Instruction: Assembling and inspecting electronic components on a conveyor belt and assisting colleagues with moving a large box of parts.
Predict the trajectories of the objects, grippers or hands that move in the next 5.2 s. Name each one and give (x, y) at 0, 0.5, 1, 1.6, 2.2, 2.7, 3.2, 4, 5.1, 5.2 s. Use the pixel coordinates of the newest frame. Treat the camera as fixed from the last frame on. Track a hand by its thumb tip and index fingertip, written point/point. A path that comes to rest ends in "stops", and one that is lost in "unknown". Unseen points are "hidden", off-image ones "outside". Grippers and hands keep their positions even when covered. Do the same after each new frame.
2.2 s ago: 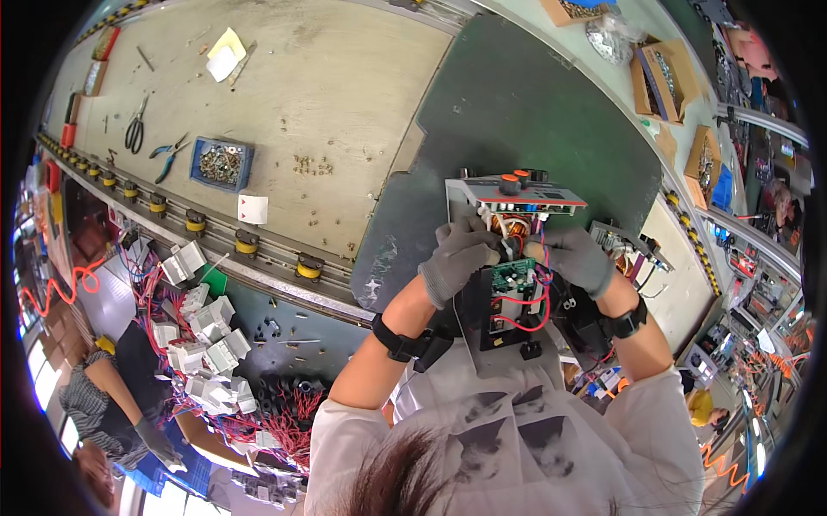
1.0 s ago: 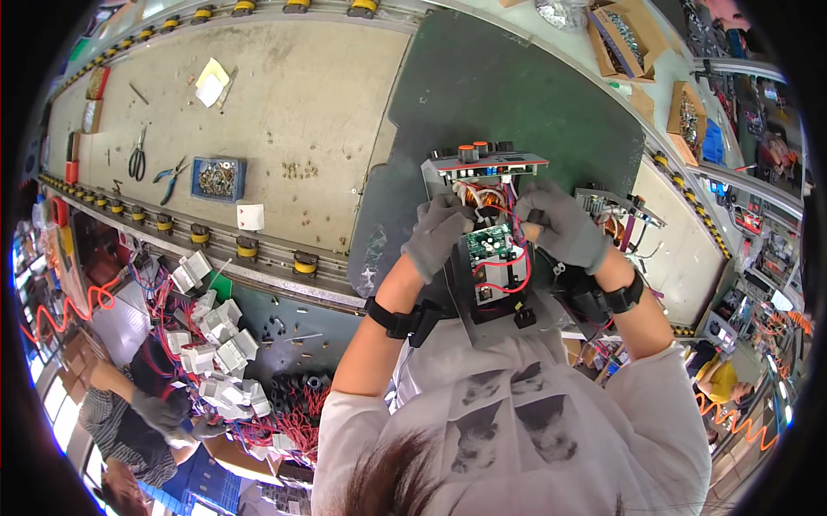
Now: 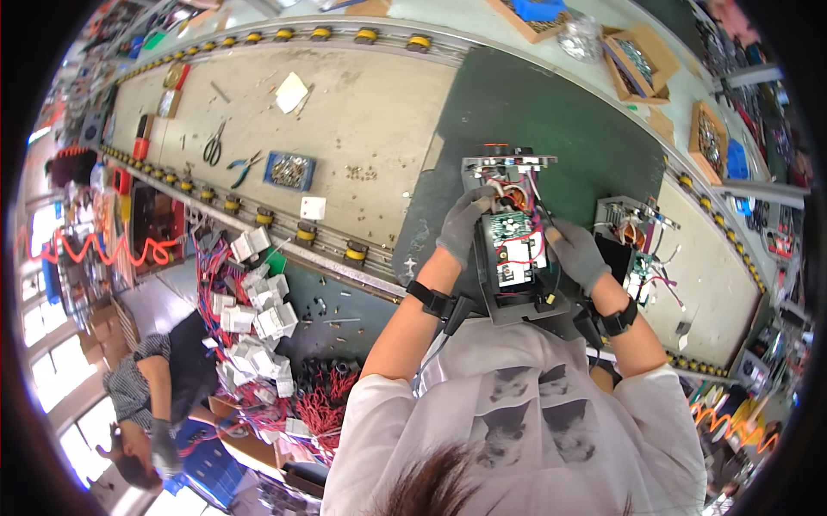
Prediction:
open welder chassis with circuit boards and orange knobs: (624, 245) (624, 245) (624, 245) (624, 245) (624, 264) (619, 261) (633, 269) stops
black cable with white and yellow ends: hidden hidden (545, 308) (586, 319) (593, 266) (570, 300) (587, 288) (594, 272) (598, 234) (596, 234)
left hand: (485, 202)/(494, 193) (478, 240)/(480, 228) (457, 258)/(461, 247) (568, 307)/(573, 284) (588, 271)/(585, 262) (577, 296)/(580, 301) (593, 286)/(598, 290) (608, 271)/(604, 281) (625, 198)/(627, 187) (626, 197)/(629, 188)
right hand: (553, 232)/(548, 226) (550, 265)/(557, 245) (560, 316)/(563, 292) (603, 341)/(607, 323) (623, 345)/(620, 330) (617, 341)/(615, 327) (667, 300)/(666, 293) (628, 235)/(623, 223) (625, 224)/(618, 221) (623, 225)/(618, 221)

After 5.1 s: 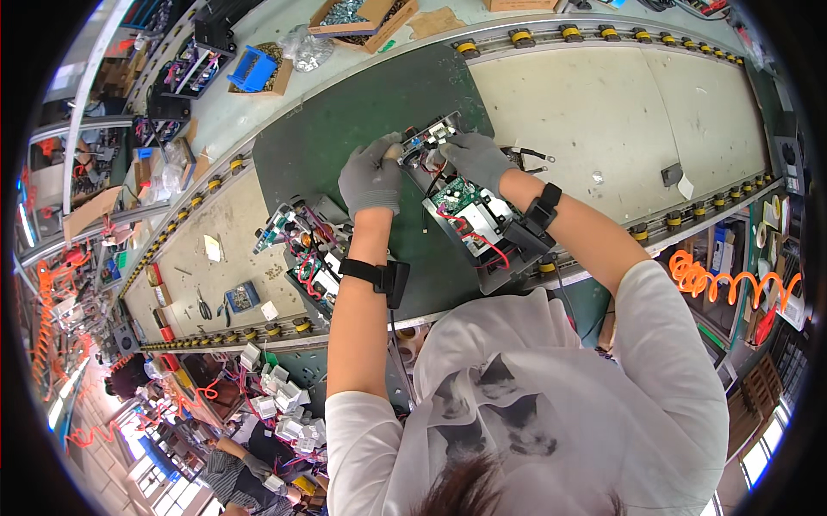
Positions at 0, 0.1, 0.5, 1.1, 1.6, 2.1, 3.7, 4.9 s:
left hand: (395, 148)/(393, 135) (396, 147)/(395, 134) (398, 149)/(396, 138) (398, 150)/(397, 138) (400, 151)/(400, 141) (398, 157)/(397, 142) (430, 212)/(441, 210) (451, 192)/(446, 175)
right hand: (449, 155)/(447, 156) (450, 157)/(449, 155) (453, 154)/(450, 153) (452, 144)/(451, 151) (447, 142)/(448, 153) (488, 129)/(478, 135) (502, 155)/(501, 154) (455, 162)/(441, 165)

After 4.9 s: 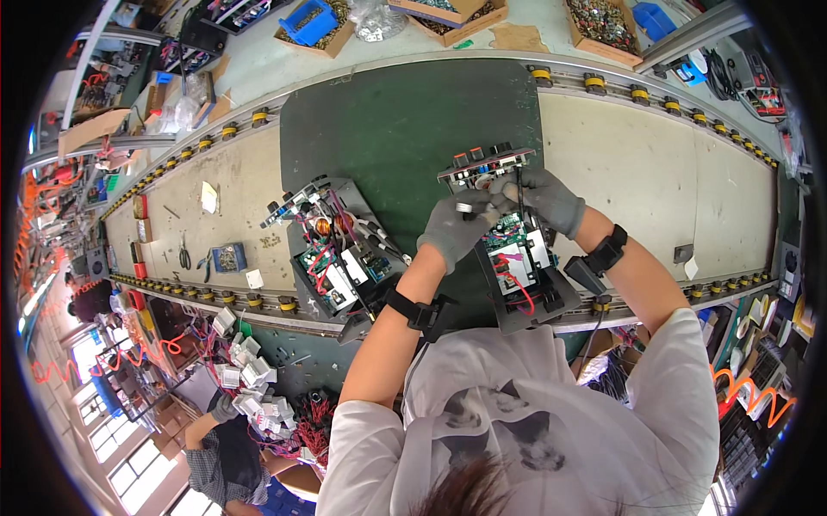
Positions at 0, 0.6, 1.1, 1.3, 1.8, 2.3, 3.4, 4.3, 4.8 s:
open welder chassis with circuit boards and orange knobs: (509, 236) (508, 235) (499, 238) (496, 238) (496, 240) (498, 241) (494, 234) (495, 227) (503, 221)
left hand: (490, 217)/(488, 198) (466, 198)/(473, 201) (472, 213)/(471, 216) (459, 221)/(458, 220) (459, 232)/(473, 212) (469, 231)/(486, 205) (429, 207)/(422, 198) (445, 186)/(437, 173) (455, 181)/(446, 172)
right hand: (507, 192)/(490, 189) (537, 207)/(518, 198) (517, 209)/(516, 192) (527, 209)/(516, 197) (531, 223)/(525, 219) (511, 207)/(518, 207) (526, 211)/(518, 204) (511, 153)/(482, 139) (510, 139)/(496, 127)

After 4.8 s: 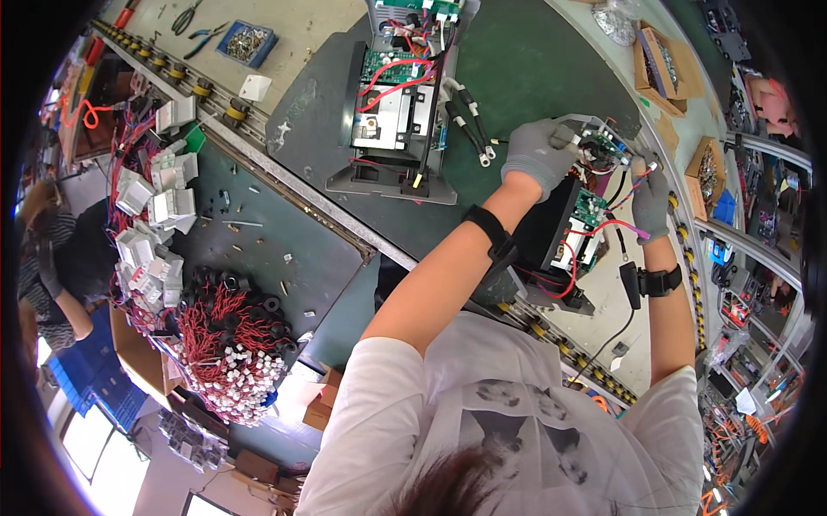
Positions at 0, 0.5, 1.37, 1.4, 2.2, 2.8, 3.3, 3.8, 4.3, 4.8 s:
open welder chassis with circuit boards and orange knobs: (398, 90) (398, 90) (398, 90) (398, 90) (398, 90) (398, 90) (398, 90) (398, 90) (440, 117) (439, 130)
left hand: (573, 150)/(567, 137) (577, 146)/(574, 135) (582, 147)/(573, 139) (582, 147)/(573, 138) (577, 140)/(590, 111) (572, 143)/(589, 120) (577, 147)/(589, 127) (550, 217)/(563, 167) (392, 103)/(403, 89) (434, 92)/(446, 90)
right hand: (636, 164)/(629, 146) (638, 159)/(634, 146) (638, 159)/(631, 143) (638, 159)/(631, 143) (632, 165)/(624, 147) (630, 178)/(623, 151) (628, 171)/(622, 152) (640, 170)/(635, 159) (493, 123)/(497, 136) (520, 123)/(507, 128)

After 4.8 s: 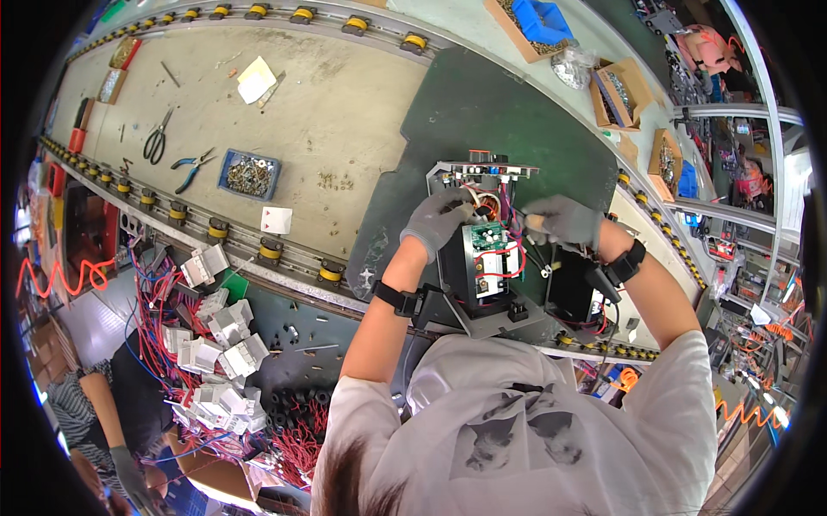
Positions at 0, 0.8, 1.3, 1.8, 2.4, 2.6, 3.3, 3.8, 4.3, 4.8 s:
open welder chassis with circuit boards and orange knobs: (483, 245) (489, 238) (489, 242) (495, 232) (497, 240) (495, 243) (493, 245) (497, 245) stops
left hand: (466, 209)/(469, 199) (454, 220)/(461, 204) (436, 235)/(442, 220) (444, 245)/(461, 227) (457, 244)/(463, 230) (471, 228)/(462, 222) (468, 207)/(464, 199) (463, 194)/(461, 188) (456, 191)/(458, 176) (447, 187)/(448, 178)
right hand: (537, 221)/(526, 223) (523, 191)/(528, 213) (527, 207)/(535, 220) (548, 217)/(535, 226) (529, 234)/(518, 224) (521, 228)/(517, 220) (507, 226)/(503, 215) (513, 222)/(512, 210) (530, 201)/(514, 201) (527, 194)/(517, 197)

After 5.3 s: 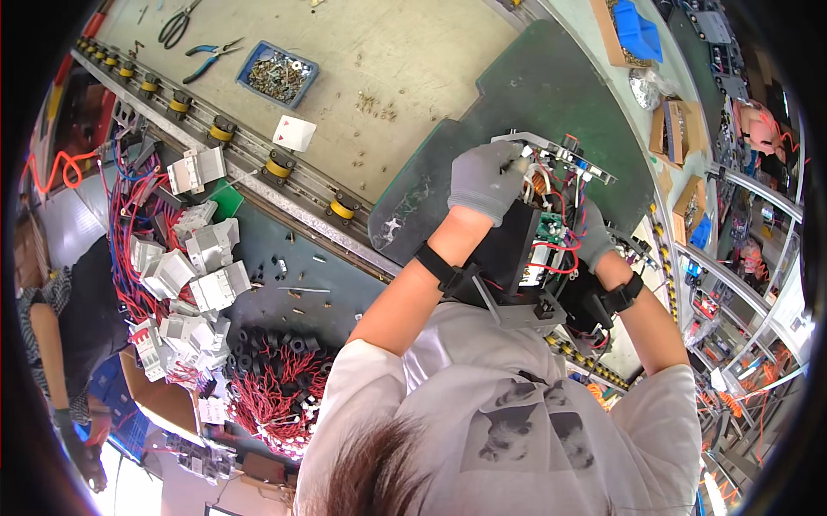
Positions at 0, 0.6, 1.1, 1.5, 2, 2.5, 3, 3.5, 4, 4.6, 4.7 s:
left hand: (515, 159)/(509, 152) (524, 173)/(521, 163) (530, 170)/(528, 162) (529, 164)/(526, 155) (520, 154)/(536, 128) (500, 161)/(501, 124) (462, 267)/(456, 241) (462, 263)/(456, 246) (490, 329)/(494, 321) (521, 328)/(516, 302) (525, 324)/(519, 299)
right hand: (571, 193)/(562, 192) (567, 190)/(563, 192) (567, 188)/(559, 189) (564, 189)/(556, 190) (533, 211)/(540, 191) (561, 230)/(550, 228) (610, 233)/(611, 207) (582, 290)/(594, 270) (530, 327)/(528, 320) (546, 340)/(546, 335) (548, 337)/(547, 331)

